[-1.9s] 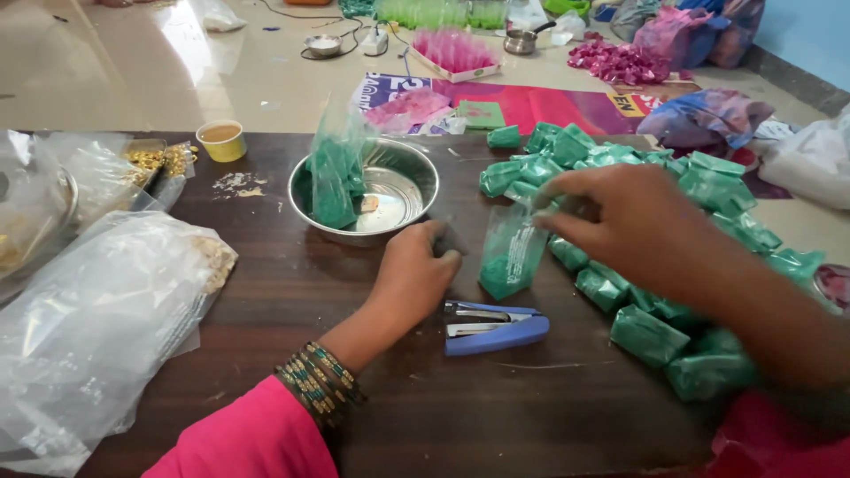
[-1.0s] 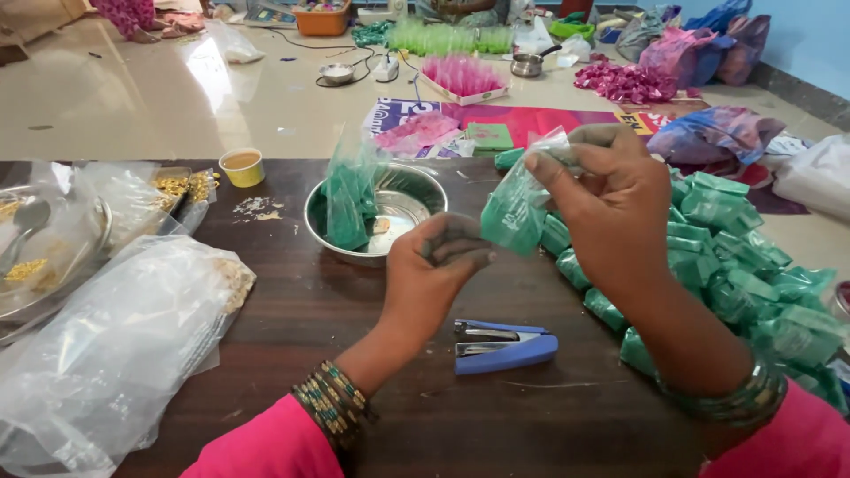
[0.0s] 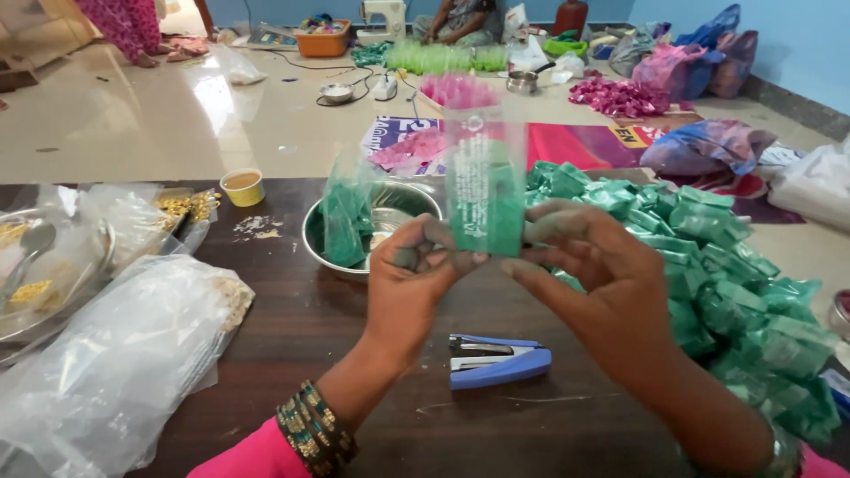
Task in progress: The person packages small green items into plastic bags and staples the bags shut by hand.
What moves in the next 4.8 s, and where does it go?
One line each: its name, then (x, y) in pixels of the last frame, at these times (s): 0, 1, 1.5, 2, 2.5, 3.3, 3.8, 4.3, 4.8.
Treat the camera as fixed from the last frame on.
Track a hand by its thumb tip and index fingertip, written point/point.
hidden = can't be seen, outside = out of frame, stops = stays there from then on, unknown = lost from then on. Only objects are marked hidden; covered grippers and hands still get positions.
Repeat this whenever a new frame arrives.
clear plastic pouch of green powder: (486, 193) (506, 208) (498, 223) (512, 231) (516, 229) (509, 266) (501, 279) (501, 290) (503, 299)
left hand: (477, 257)/(456, 257) (498, 282)/(499, 249) (494, 283)/(503, 256) (491, 297)/(505, 263) (506, 283)/(506, 252) (494, 275)/(482, 255) (494, 270)/(488, 257) (496, 276)/(501, 217) (477, 261)/(511, 233)
right hand: (522, 273)/(538, 234) (527, 279)/(525, 259) (528, 278)/(529, 256) (528, 277)/(534, 246) (533, 271)/(536, 250) (530, 271)/(534, 258) (531, 268)/(531, 257) (522, 279)/(525, 266) (526, 285)/(524, 266)

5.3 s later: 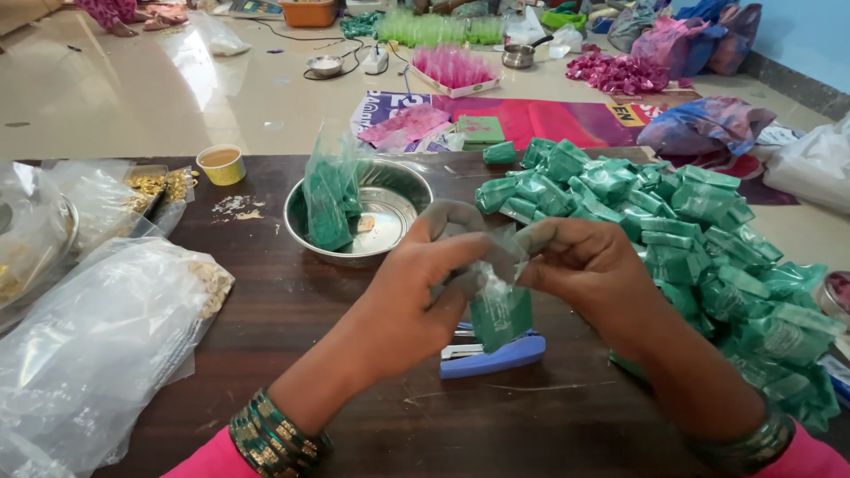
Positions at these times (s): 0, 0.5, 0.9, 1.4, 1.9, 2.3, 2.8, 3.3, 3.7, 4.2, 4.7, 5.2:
clear plastic pouch of green powder: (499, 301) (499, 273) (512, 251) (486, 282) (507, 262) (510, 268) (503, 270) (481, 253) (493, 271) (501, 265) (502, 282) (499, 284)
left hand: (473, 283)/(506, 256) (449, 233)/(440, 209) (506, 287)/(492, 258) (486, 266)/(477, 255) (503, 290)/(493, 262) (497, 276)/(489, 252) (490, 268)/(488, 261) (465, 236)/(468, 240) (470, 245)/(469, 245) (489, 268)/(488, 255) (488, 263)/(490, 267) (489, 265)/(486, 274)
right hand: (522, 273)/(513, 253) (524, 257)/(522, 240) (539, 231)/(537, 216) (525, 249)/(525, 232) (548, 228)/(555, 214) (539, 235)/(544, 218) (537, 230)/(540, 217) (492, 291)/(485, 236) (508, 257)/(500, 249) (515, 244)/(513, 234) (524, 242)/(521, 225) (525, 227)/(512, 209)

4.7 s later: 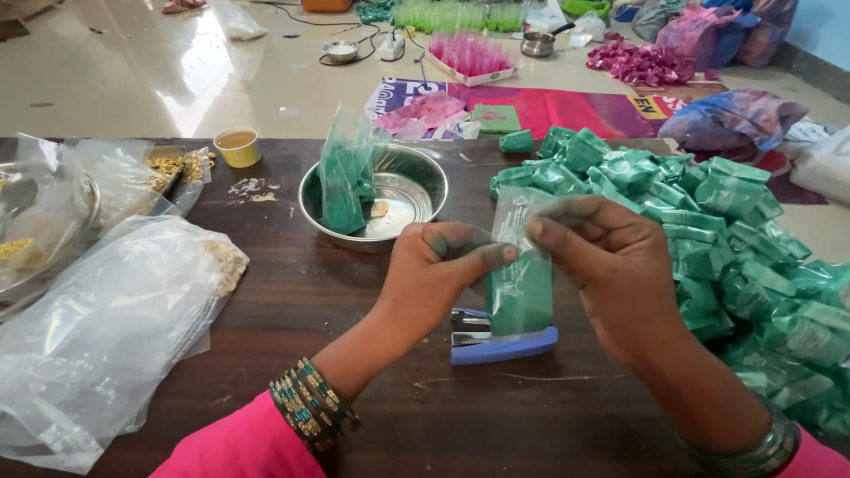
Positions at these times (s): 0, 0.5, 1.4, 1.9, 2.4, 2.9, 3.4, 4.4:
clear plastic pouch of green powder: (521, 272) (518, 275) (513, 247) (501, 260) (507, 275) (504, 283) (518, 281) (496, 282)
left hand: (507, 252)/(508, 257) (507, 254)/(504, 264) (499, 242)/(494, 250) (490, 239)/(488, 242) (498, 244)/(498, 237) (482, 236)/(495, 227) (511, 271)/(517, 256) (485, 232)/(491, 225)
right hand: (544, 232)/(542, 215) (546, 217)/(533, 198) (483, 315)/(481, 287) (527, 249)/(512, 230) (533, 232)/(526, 219) (545, 230)/(529, 218) (536, 236)/(528, 221) (525, 245)/(512, 224)

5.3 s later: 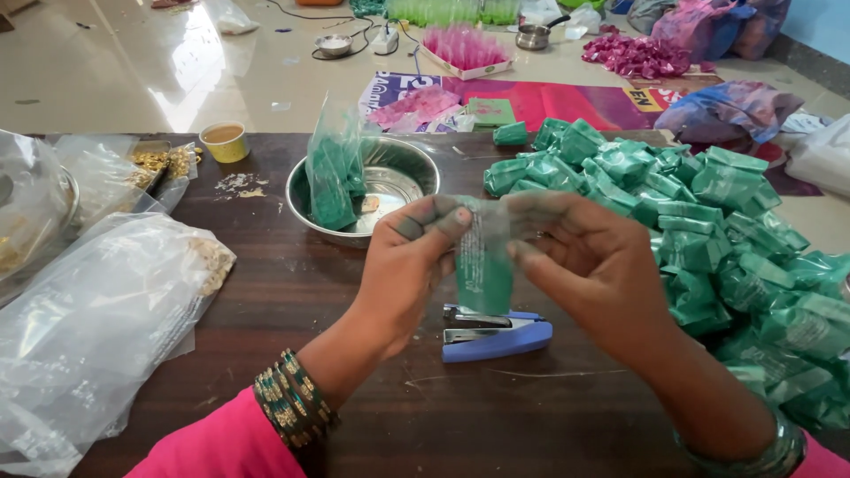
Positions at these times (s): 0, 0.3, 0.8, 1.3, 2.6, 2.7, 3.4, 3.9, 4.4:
clear plastic pouch of green powder: (483, 262) (489, 264) (491, 268) (497, 292) (503, 294) (503, 296) (489, 273) (473, 264) (496, 252)
left hand: (463, 214)/(480, 213) (467, 216)/(481, 218) (482, 237)/(489, 233) (471, 231)/(488, 221) (477, 232)/(497, 221) (471, 235)/(491, 227) (477, 238)/(484, 226) (468, 235)/(474, 224) (448, 212)/(453, 201)
right hand: (521, 254)/(509, 202) (515, 244)/(510, 218) (526, 232)/(521, 209) (530, 235)/(519, 222) (532, 239)/(517, 226) (536, 237)/(514, 232) (512, 244)/(503, 223) (499, 244)/(492, 228) (508, 235)/(513, 218)

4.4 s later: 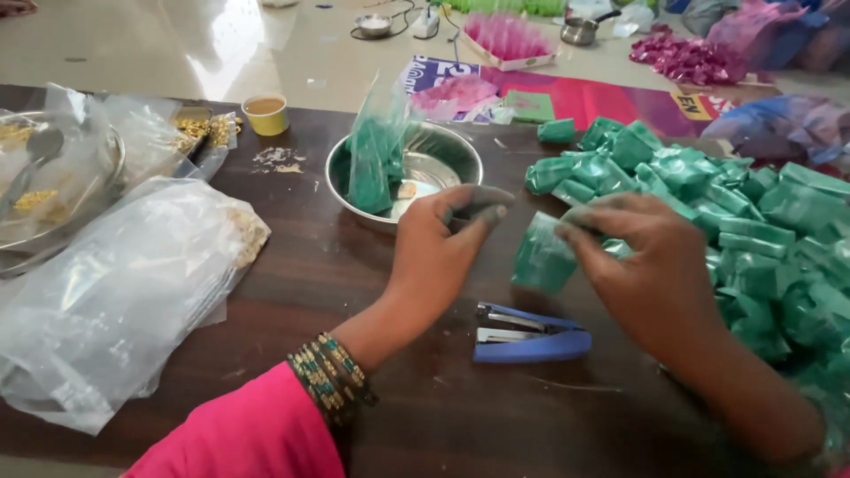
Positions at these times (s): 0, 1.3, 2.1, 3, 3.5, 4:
clear plastic pouch of green powder: (545, 254) (530, 249) (519, 259) (517, 258) (532, 246) (535, 271)
left hand: (500, 207)/(506, 195) (500, 208)/(505, 197) (491, 204)/(501, 196) (499, 208)/(504, 198) (526, 242)/(539, 199) (525, 236)/(532, 243)
right hand: (560, 236)/(567, 219) (550, 233)/(556, 219) (538, 247)/(542, 230) (547, 235)/(548, 220) (557, 232)/(560, 218) (561, 242)/(549, 231)

